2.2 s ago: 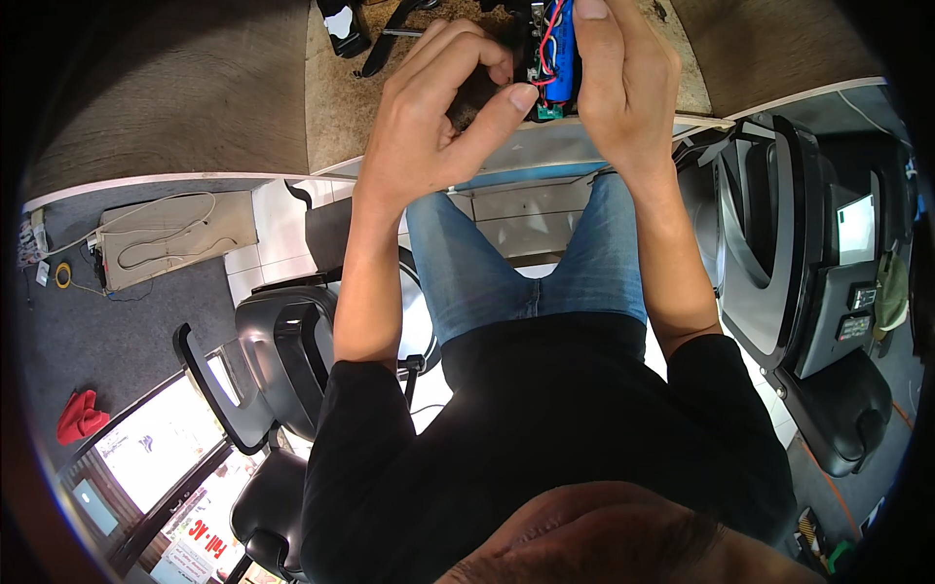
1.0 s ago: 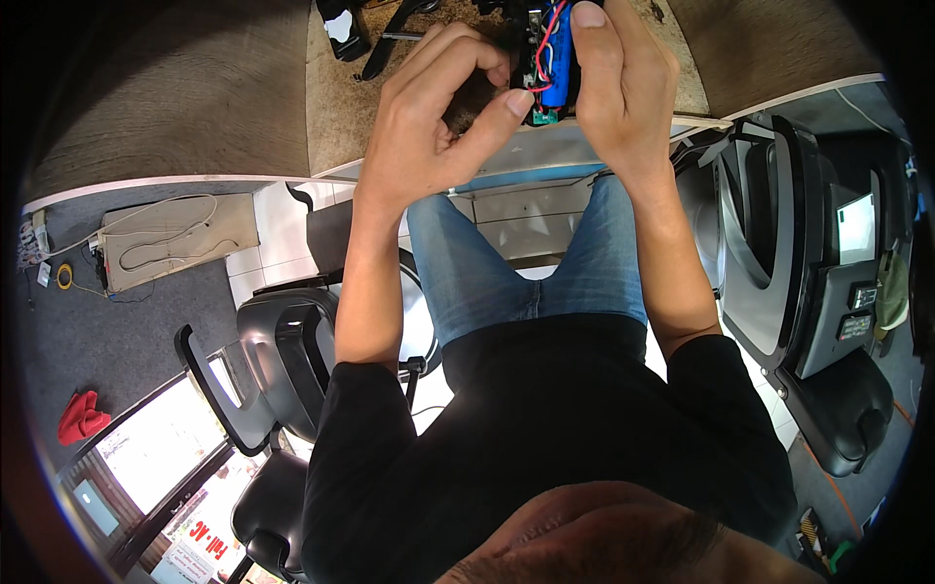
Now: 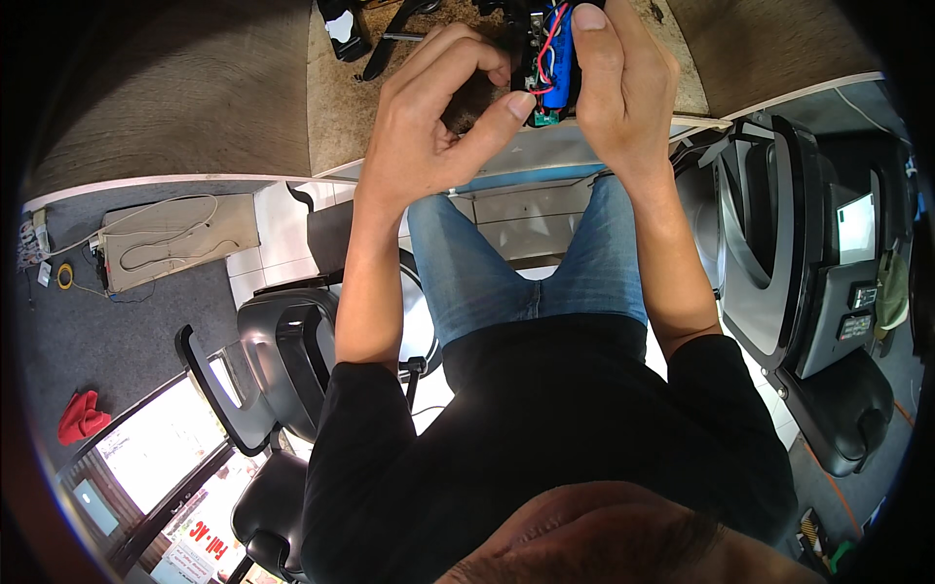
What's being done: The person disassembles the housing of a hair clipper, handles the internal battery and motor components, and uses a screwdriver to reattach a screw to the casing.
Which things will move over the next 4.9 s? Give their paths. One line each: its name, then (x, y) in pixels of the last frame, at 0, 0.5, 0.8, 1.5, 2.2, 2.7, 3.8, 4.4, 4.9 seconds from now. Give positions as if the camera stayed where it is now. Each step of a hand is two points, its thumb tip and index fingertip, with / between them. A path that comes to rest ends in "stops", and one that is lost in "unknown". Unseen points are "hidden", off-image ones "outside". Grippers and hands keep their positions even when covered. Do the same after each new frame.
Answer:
left hand: (528, 101)/(502, 80) (530, 104)/(503, 82) (528, 101)/(503, 82) (522, 99)/(500, 79) (532, 129)/(503, 78) (535, 127)/(501, 84) (534, 125)/(501, 85) (541, 128)/(507, 86) (542, 130)/(507, 86)
right hand: (600, 3)/(564, 5) (594, 4)/(562, 5) (599, 3)/outside (589, 1)/(572, 20) outside/(574, 14) outside/(572, 9) (579, 2)/(583, 25) stops

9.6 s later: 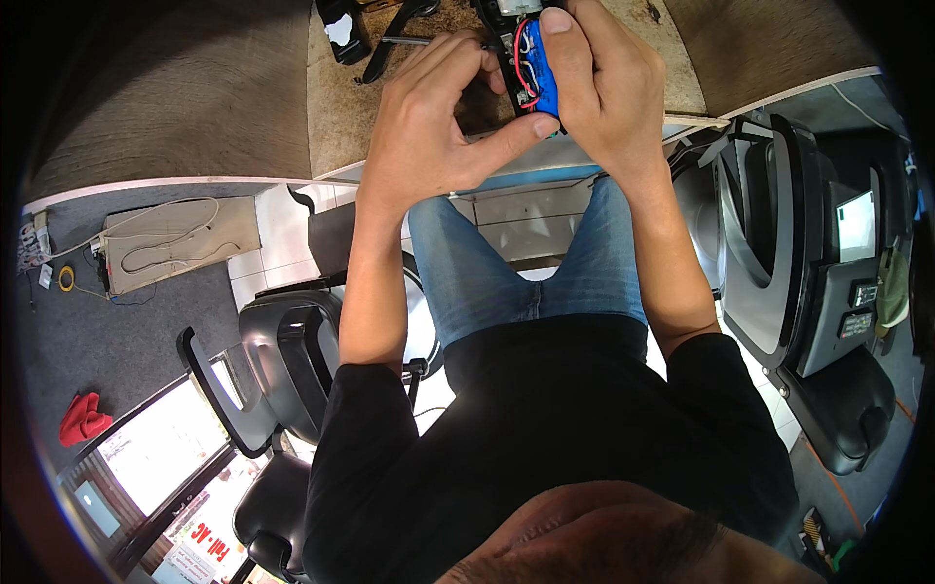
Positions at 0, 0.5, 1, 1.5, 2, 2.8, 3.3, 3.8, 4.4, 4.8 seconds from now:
open black hair clipper with blue battery and motor: (524, 44) (525, 43) (524, 44) (524, 44) (524, 45) (522, 44) (507, 24) (517, 17) (522, 12) (528, 17)
right hand: (560, 12)/(570, 32) (562, 10)/(568, 22) (560, 12)/(569, 27) (561, 13)/(569, 27) (561, 10)/(570, 27) (552, 13)/(570, 27) (504, 58)/(525, 25) (514, 28)/(533, 20) (517, 24)/(535, 17) (525, 21)/(536, 21)

